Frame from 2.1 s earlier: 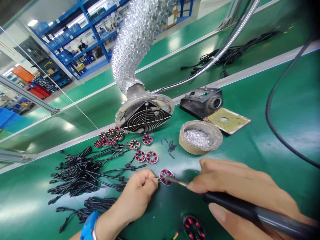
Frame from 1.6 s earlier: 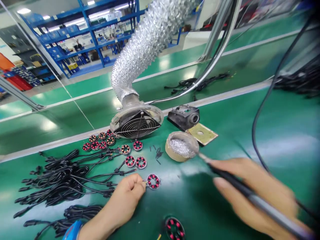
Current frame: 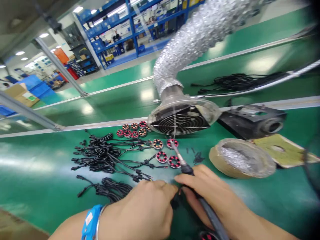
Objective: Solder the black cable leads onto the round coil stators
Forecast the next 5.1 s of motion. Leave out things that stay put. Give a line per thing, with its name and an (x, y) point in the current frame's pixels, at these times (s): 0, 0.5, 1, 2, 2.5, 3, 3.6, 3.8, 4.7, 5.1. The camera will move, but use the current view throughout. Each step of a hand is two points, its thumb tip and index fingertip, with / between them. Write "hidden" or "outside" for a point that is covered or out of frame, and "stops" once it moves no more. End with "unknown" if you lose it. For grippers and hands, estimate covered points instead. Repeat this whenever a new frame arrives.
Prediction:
soldering iron: (201, 199) (173, 182) (151, 168) (115, 107) (148, 132) (223, 190) (214, 219) (208, 219) (205, 225) (203, 220)
thin solder wire: (174, 127) (121, 108) (121, 108) (121, 108) (121, 108) (121, 108) (150, 132) (126, 99) (120, 96) (113, 96)
bunch of coiled black cables: (114, 190) (113, 205) (65, 178) (90, 101) stops
round copper coil stator: hidden hidden hidden hidden hidden hidden (192, 200) (191, 207) (187, 211) (189, 209)
round red coil stator: hidden hidden hidden hidden hidden hidden (164, 191) (172, 178) stops
left hand: (164, 205)/(177, 194) (104, 211)/(108, 194) (64, 182)/(66, 175) (82, 132)/(88, 133) (121, 136)/(126, 126) (117, 127)/(117, 123) (164, 206)/(162, 178) (162, 205)/(163, 210) (182, 205)/(165, 208) (180, 223)/(169, 224)

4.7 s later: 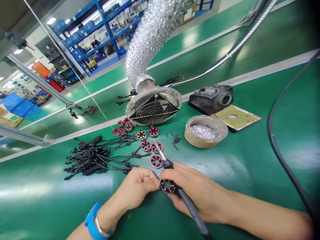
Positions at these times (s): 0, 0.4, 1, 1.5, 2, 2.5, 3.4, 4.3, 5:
soldering iron: (182, 193) (180, 190) (179, 191) (179, 188) (179, 189) (178, 190) (177, 189) (176, 179) (179, 182)
thin solder wire: (93, 99) (86, 100) (95, 96) (95, 89) (87, 119) (80, 117) (101, 81) (100, 91) (106, 94)
coiled black cable: hidden hidden hidden hidden (86, 159) (92, 195) (95, 194) (98, 191) (97, 191)
left hand: (162, 182)/(151, 189) (164, 198)/(156, 202) (162, 192)/(153, 197) (160, 177)/(155, 184) (86, 160)/(89, 153) (92, 199)/(99, 192) (151, 176)/(155, 188) (146, 170)/(150, 176) (150, 172)/(152, 184)

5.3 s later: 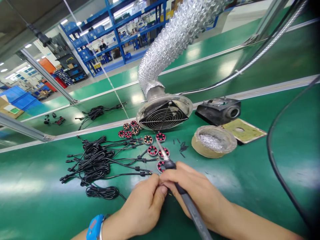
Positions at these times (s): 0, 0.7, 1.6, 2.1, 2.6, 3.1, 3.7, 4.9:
soldering iron: (183, 193) (212, 189) (241, 198) (235, 203) (239, 208) (238, 212) (241, 200) (201, 195)
thin solder wire: (116, 93) (113, 96) (121, 102) (120, 102) (120, 102) (120, 103) (119, 102) (112, 103)
left hand: (164, 186)/(165, 194) (164, 181)/(162, 189) (164, 182)/(162, 190) (165, 182)/(163, 190) (165, 181)/(162, 190) (164, 182)/(163, 190) (165, 181)/(163, 189) (171, 182)/(164, 192)
right hand: (170, 182)/(162, 184) (189, 177)/(176, 166) (214, 191)/(206, 190) (211, 195)/(202, 194) (215, 199)/(204, 196) (214, 202)/(201, 199) (211, 189)/(198, 176) (183, 188)/(173, 182)

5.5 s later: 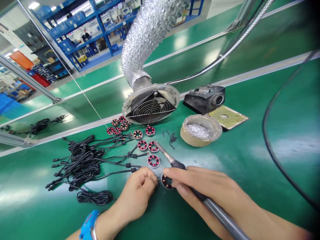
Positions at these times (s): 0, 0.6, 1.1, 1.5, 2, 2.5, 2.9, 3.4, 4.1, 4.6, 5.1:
soldering iron: (201, 195) (225, 209) (226, 212) (226, 196) (187, 195) (184, 201) (184, 195) (191, 188) (221, 212) (227, 210) (203, 200)
round copper coil stator: (168, 181) (168, 181) (168, 181) (168, 181) (163, 181) (165, 181) (164, 180) (163, 175) stops
left hand: (157, 175)/(151, 186) (155, 177)/(152, 186) (158, 178)/(152, 188) (157, 177)/(152, 188) (156, 179)/(155, 194) (160, 179)/(155, 196) (159, 176)/(151, 189) (157, 174)/(150, 186) (156, 175)/(150, 188) (156, 175)/(150, 189) (158, 174)/(153, 188)
right hand: (181, 185)/(164, 176) (205, 202)/(188, 196) (206, 205)/(191, 197) (201, 187)/(186, 173) (170, 182)/(161, 188) (170, 187)/(161, 196) (170, 186)/(160, 184) (174, 180)/(163, 175) (205, 202)/(188, 197) (206, 202)/(191, 198) unknown

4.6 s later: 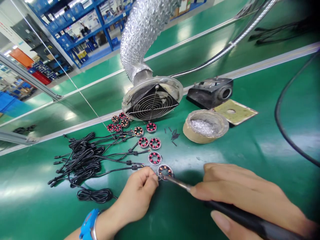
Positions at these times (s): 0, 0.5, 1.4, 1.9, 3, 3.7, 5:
soldering iron: (235, 213) (207, 201) (180, 188) (175, 193) (182, 184) (184, 182) hidden
thin solder wire: (84, 97) (86, 96) (96, 93) (77, 106) (91, 88) (92, 87) (111, 92)
round copper coil stator: (165, 173) (165, 173) (167, 185) (163, 200) (184, 210) stops
round red coil stator: (154, 158) (154, 158) (154, 158) (154, 158) (166, 175) (167, 174) hidden
coiled black cable: (95, 195) (91, 196) (91, 193) (99, 202) (91, 209) stops
left hand: (157, 173)/(151, 187) (160, 172)/(154, 186) (159, 184)/(158, 197) (159, 225)/(168, 206) (159, 169)/(152, 180) (160, 185)/(157, 187) (112, 190)/(102, 196)

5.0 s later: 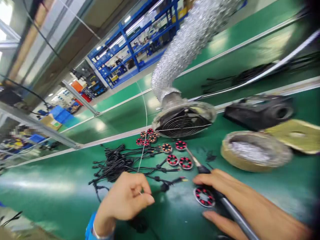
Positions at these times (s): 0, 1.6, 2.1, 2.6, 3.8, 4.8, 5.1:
soldering iron: hidden (223, 206) (218, 206) (219, 203) (273, 209) (271, 219) (228, 205)
thin solder wire: (146, 113) hidden (130, 106) (128, 109) (133, 113) (133, 113) (129, 113)

